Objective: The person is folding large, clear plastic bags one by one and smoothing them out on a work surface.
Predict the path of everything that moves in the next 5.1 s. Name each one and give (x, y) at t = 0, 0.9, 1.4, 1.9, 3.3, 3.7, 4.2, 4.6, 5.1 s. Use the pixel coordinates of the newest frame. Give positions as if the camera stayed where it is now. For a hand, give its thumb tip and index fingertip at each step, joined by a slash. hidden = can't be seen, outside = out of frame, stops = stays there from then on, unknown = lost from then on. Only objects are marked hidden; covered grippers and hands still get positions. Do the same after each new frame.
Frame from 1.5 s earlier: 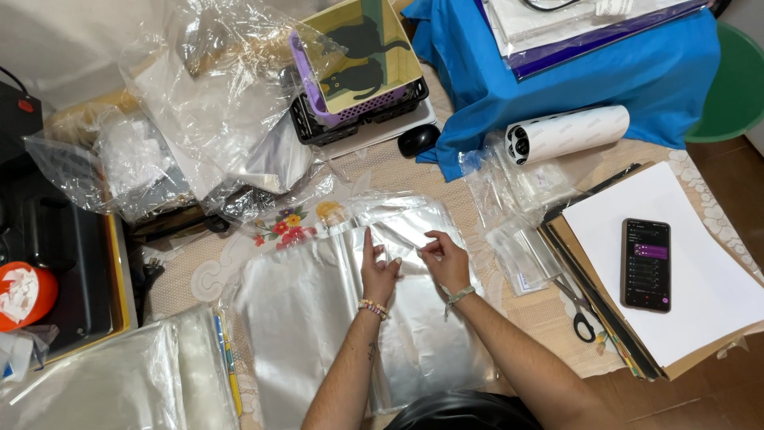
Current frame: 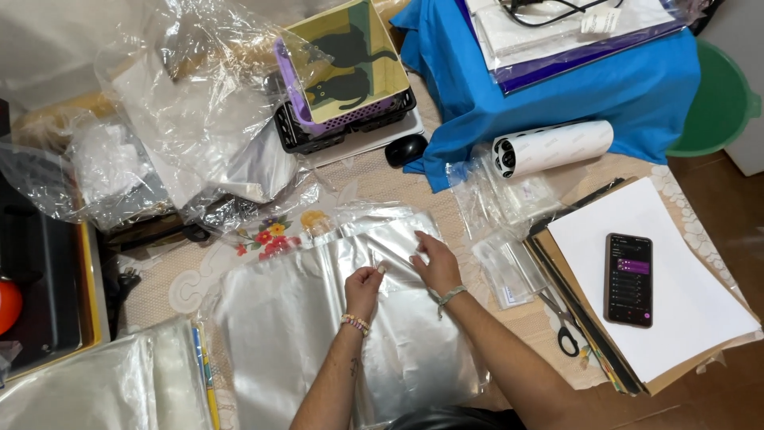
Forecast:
left hand: (382, 269)/(381, 273) (379, 250)/(378, 256) (386, 267)/(380, 266) (380, 267)/(376, 267) (386, 267)/(383, 269) (384, 272)/(367, 259) (386, 254)/(387, 264) (389, 264)/(385, 264) (381, 263)/(379, 264)
right hand: (412, 259)/(414, 233) (410, 272)/(408, 260) (404, 266)/(416, 243) (424, 249)/(425, 230) (401, 272)/(406, 260) (412, 256)/(415, 234) (407, 270)/(403, 250) (395, 280)/(400, 258) (414, 255)/(417, 222)

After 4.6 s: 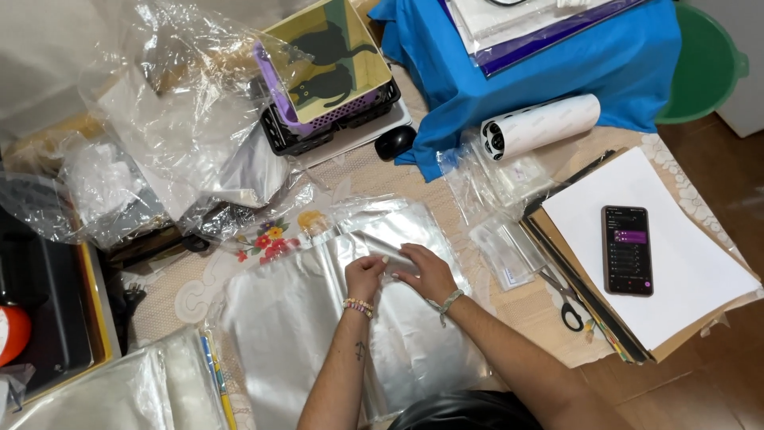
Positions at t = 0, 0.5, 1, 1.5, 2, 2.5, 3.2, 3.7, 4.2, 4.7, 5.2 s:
right hand: (395, 273)/(398, 251) (412, 246)/(412, 213) (411, 250)/(409, 239) (406, 257)/(406, 240) (405, 262)/(407, 241) (417, 239)/(423, 218) (409, 235)/(411, 230) (397, 261)/(398, 257) (404, 253)/(400, 242) (392, 262)/(398, 231) (413, 240)/(408, 234)

